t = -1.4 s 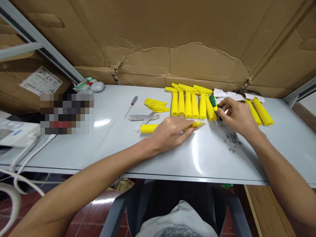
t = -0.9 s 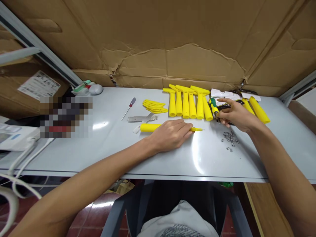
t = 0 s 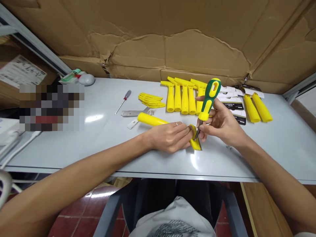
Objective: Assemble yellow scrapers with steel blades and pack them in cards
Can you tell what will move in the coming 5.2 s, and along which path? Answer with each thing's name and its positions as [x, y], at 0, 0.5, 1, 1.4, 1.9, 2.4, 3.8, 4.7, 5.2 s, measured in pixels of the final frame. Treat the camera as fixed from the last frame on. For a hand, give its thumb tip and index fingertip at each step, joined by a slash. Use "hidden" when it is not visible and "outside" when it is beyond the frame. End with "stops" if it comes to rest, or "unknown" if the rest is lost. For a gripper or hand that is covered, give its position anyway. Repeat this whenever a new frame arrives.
green and yellow screwdriver: [207, 105] [205, 106] [205, 106] [204, 107] [205, 110] [206, 110] [210, 110] stops
right hand: [195, 131]/[194, 97] [194, 128]/[196, 100] [194, 128]/[196, 101] [194, 131]/[204, 88] [202, 120]/[218, 81] [207, 123]/[219, 81] [214, 110]/[217, 78] [214, 114]/[224, 80] [221, 110]/[228, 74]

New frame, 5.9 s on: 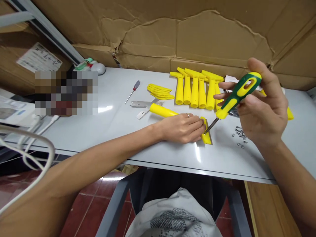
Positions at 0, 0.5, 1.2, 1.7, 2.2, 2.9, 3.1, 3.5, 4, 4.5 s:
right hand: [237, 105]/[253, 63] [240, 106]/[261, 70] [233, 109]/[249, 64] [247, 103]/[257, 70] [242, 107]/[259, 78] [255, 94]/[252, 62] [249, 96]/[259, 69] [239, 105]/[254, 80] [248, 98]/[243, 64] [252, 95]/[245, 77]

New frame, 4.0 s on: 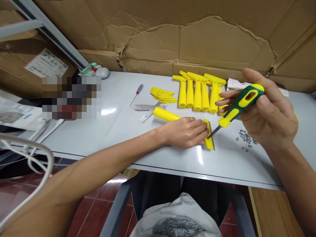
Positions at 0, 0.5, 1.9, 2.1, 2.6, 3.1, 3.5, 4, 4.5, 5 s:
yellow scraper with steel blade: [185, 123] [186, 122] [184, 123] [183, 121] [184, 123] [184, 124] [185, 124] [187, 129] stops
green and yellow screwdriver: [235, 111] [238, 110] [234, 106] [240, 106] [253, 101] [240, 111] [239, 110] [243, 106] stops
small metal screw: [208, 138] [209, 138] [210, 133] [211, 130] [207, 136] [207, 139] [207, 139] [209, 148] [209, 148] [210, 145]
left hand: [208, 143]/[204, 131] [208, 141]/[204, 130] [204, 131]/[202, 125] [200, 124]/[202, 123] [201, 126]/[203, 127] [203, 130]/[204, 129] [203, 131]/[204, 129] [206, 140]/[205, 137] [206, 139]/[198, 140] [205, 137]/[199, 138]
right hand: [255, 104]/[250, 70] [259, 101]/[251, 82] [224, 115]/[238, 91] [231, 111]/[246, 87] [246, 99]/[254, 84] [234, 110]/[234, 101] [231, 111]/[233, 101] [245, 98]/[252, 90] [246, 98]/[257, 90] [248, 98]/[260, 90]

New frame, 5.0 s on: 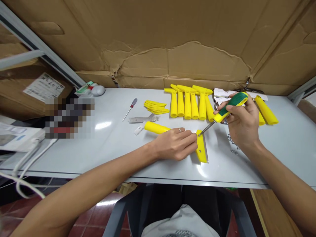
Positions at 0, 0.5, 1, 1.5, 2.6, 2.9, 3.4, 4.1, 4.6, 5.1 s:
yellow scraper with steel blade: [178, 136] [179, 136] [177, 135] [179, 129] [180, 124] [182, 123] [182, 123] [182, 126] [180, 129] [183, 130]
green and yellow screwdriver: [224, 113] [223, 113] [221, 114] [228, 121] [215, 129] [212, 135] [212, 136] [210, 136] [248, 119] [252, 130]
small metal screw: [200, 151] [201, 152] [200, 151] hidden [184, 111] [187, 112] [187, 113] [187, 116] [186, 118] [188, 121]
left hand: [195, 144]/[190, 145] [196, 144]/[193, 144] [196, 143]/[195, 142] [195, 130]/[193, 128] [193, 119]/[187, 121] [197, 126]/[188, 122] [198, 130]/[188, 124] [197, 132]/[190, 125] [193, 134]/[183, 125] [195, 139]/[188, 128]
right hand: [225, 106]/[234, 99] [223, 108]/[231, 100] [222, 109]/[229, 100] [217, 112]/[221, 95] [195, 127]/[201, 132] [189, 135]/[194, 140] [189, 136]/[194, 141] [189, 136]/[206, 137] [230, 109]/[225, 107] [233, 133]/[232, 134]

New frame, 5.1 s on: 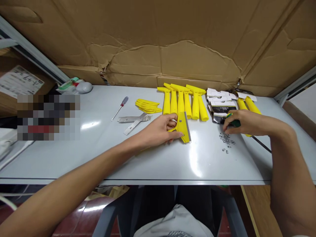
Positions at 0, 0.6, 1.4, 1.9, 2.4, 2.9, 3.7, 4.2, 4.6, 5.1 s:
yellow scraper with steel blade: [175, 130] [174, 131] [173, 131] [173, 129] [174, 128] [175, 127] [174, 126] [173, 128] [171, 128] [171, 143]
green and yellow screwdriver: [242, 129] [239, 129] [235, 123] [212, 128] [206, 127] [207, 127] [208, 128] [209, 126] [214, 124] [225, 115]
small metal screw: [181, 121] [181, 120] [181, 122] [179, 116] [181, 117] [181, 116] [183, 116] [186, 129] [189, 141] [193, 155]
left hand: [187, 139]/[181, 128] [186, 137]/[181, 128] [184, 136]/[183, 128] [188, 133]/[181, 125] [189, 134]/[182, 125] [186, 132]/[181, 125] [187, 128]/[183, 121] [193, 131]/[180, 128] [186, 131]/[178, 132] [188, 147]/[198, 146]
right hand: [225, 132]/[224, 133] [223, 132]/[223, 133] [222, 127]/[222, 126] [196, 134]/[193, 133] [190, 131]/[189, 133] [191, 130]/[189, 131] [187, 129]/[195, 129] [186, 131]/[194, 126] [204, 109]/[204, 120] [226, 96]/[225, 97]

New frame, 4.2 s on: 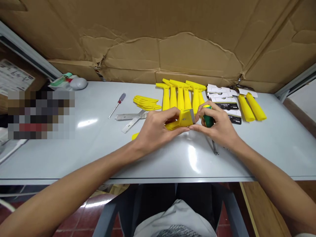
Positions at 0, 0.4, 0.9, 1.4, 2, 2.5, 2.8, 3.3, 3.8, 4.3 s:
yellow scraper with steel blade: [173, 125] [171, 126] [172, 140] [171, 138] [171, 138] [170, 139] [169, 138] [169, 132] [164, 126] [167, 125]
green and yellow screwdriver: [210, 123] [216, 121] [226, 111] [225, 112] [226, 109] [212, 117] [212, 117] [201, 107] [198, 99] [204, 98]
small metal screw: [187, 127] [190, 138] [194, 153] [194, 149] [192, 154] [191, 159] [191, 159] [189, 151] [185, 137] [188, 139]
left hand: [194, 128]/[180, 125] [187, 128]/[179, 129] [188, 144]/[198, 143] [187, 139]/[201, 134] [189, 142]/[192, 142] [190, 147]/[186, 148] [189, 147]/[186, 148] [189, 139]/[184, 142] [182, 126]/[180, 129] [188, 128]/[186, 129]
right hand: [187, 128]/[195, 123] [206, 105]/[205, 116] [228, 92]/[227, 93] [225, 99]/[225, 93] [227, 98]/[229, 92] [211, 106]/[211, 100] [211, 106]/[209, 103] [206, 111]/[207, 83] [189, 108]/[208, 82] [204, 103]/[212, 75]

